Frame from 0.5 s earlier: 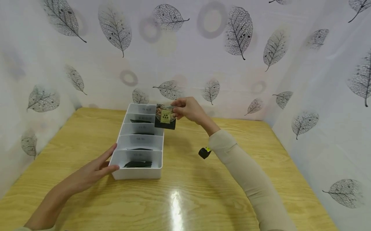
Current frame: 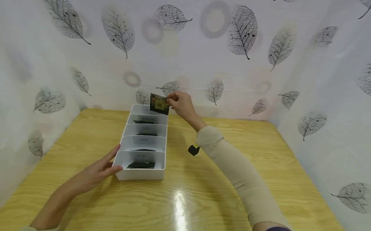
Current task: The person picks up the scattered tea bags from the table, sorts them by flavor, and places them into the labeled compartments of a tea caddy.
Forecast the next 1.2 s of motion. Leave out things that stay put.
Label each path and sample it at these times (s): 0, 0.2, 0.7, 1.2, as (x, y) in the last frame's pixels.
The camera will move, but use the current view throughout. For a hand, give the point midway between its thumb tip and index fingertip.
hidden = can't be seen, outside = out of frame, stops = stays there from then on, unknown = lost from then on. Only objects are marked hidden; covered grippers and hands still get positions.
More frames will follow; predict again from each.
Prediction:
dark tea bag packet with yellow label: (159, 104) (156, 103) (149, 112) (150, 114)
right hand: (166, 99) (162, 99) (155, 108) (156, 109)

